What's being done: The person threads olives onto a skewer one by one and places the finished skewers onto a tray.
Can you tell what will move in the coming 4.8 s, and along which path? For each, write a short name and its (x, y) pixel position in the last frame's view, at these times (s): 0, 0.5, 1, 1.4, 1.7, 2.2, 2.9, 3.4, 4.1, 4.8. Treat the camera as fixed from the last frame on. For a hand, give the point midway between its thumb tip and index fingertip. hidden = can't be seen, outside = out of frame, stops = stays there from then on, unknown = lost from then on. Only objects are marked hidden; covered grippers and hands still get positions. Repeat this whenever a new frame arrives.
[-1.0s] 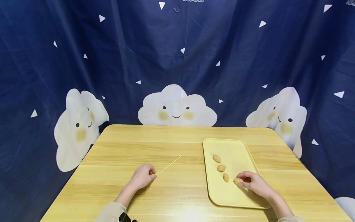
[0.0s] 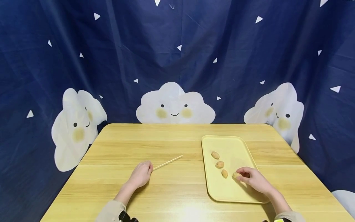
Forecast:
wooden skewer: (158, 168) (159, 165) (164, 164) (172, 165) (175, 163) (179, 164) (181, 165) (182, 165) (183, 166) (184, 161)
yellow-brown olive: (236, 176) (235, 171) (230, 165) (218, 163) (213, 161) (211, 161) (210, 163) (210, 164) (214, 163) (216, 160)
left hand: (151, 171) (151, 168) (155, 167) (160, 167) (161, 166) (165, 167) (166, 168) (168, 168) (169, 169) (168, 164)
right hand: (236, 176) (235, 171) (230, 166) (217, 163) (213, 162) (211, 162) (209, 164) (207, 164) (213, 164) (216, 160)

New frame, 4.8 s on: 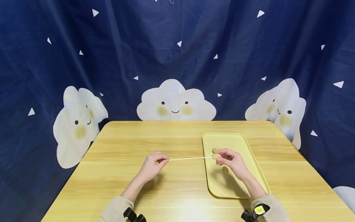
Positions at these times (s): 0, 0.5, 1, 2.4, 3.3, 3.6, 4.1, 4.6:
wooden skewer: (184, 158) (186, 158) (189, 158) (193, 156) (196, 155) (197, 155) (198, 156) (201, 157)
yellow-brown olive: (216, 157) (215, 156) (214, 155) (209, 154) (207, 154) (206, 154) (203, 154) (201, 157)
left hand: (169, 161) (169, 161) (169, 161) (172, 160) (175, 159) (176, 159) (178, 159) (181, 161)
right hand: (216, 158) (215, 157) (214, 157) (208, 155) (207, 155) (206, 155) (203, 155) (200, 157)

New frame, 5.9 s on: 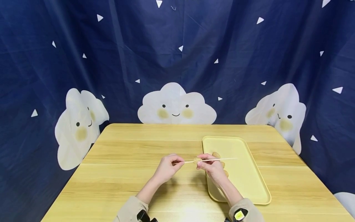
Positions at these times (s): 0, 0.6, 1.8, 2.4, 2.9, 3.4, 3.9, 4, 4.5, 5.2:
wooden skewer: (203, 160) (204, 160) (197, 157) (194, 156) (193, 157) (194, 158) (193, 159) (192, 159) stops
yellow-brown olive: (197, 160) (197, 160) (188, 158) (185, 158) (184, 158) (185, 159) (184, 160) stops
yellow-brown olive: (226, 174) (226, 174) (226, 174) (226, 174) (226, 174) (226, 174) (226, 173) (226, 172) (222, 164) (222, 160)
left hand: (183, 164) (184, 164) (177, 162) (175, 161) (174, 162) (175, 163) (173, 164) stops
right hand: (197, 162) (196, 160) (206, 160) (227, 159) (227, 169) (224, 174) (224, 173) (223, 171) (222, 165) (220, 161)

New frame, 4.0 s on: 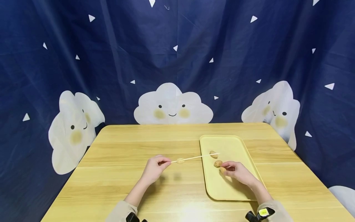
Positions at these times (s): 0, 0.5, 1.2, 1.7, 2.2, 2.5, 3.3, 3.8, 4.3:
wooden skewer: (190, 158) (189, 158) (187, 158) (184, 159) stops
yellow-brown olive: (180, 160) (180, 160) (178, 160) (175, 162) stops
yellow-brown olive: (223, 171) (220, 163) (219, 159) (217, 156) stops
left hand: (170, 164) (170, 164) (167, 164) (165, 165) (164, 167) (164, 167) (164, 167) (163, 165) (162, 165)
right hand: (221, 170) (219, 163) (218, 159) (216, 156) (219, 155) (218, 155) (218, 155) stops

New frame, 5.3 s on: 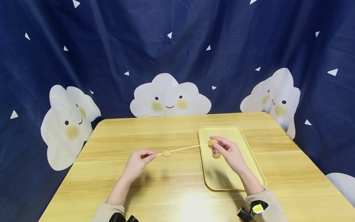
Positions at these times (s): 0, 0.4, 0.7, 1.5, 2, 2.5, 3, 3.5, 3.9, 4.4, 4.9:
right hand: (211, 142) (213, 144) (213, 146) (212, 149) (212, 148) (211, 149) stops

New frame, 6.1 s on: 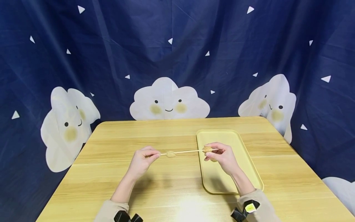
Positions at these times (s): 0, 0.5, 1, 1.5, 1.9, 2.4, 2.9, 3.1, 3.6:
wooden skewer: (182, 152) (184, 152) (185, 152) (186, 152) (188, 151) (190, 151) stops
yellow-brown olive: (171, 154) (172, 154) (173, 154) (174, 154) (176, 153) (178, 152) (180, 153) stops
left hand: (158, 156) (160, 156) (161, 156) (162, 156) (164, 155) (167, 154) (169, 154) stops

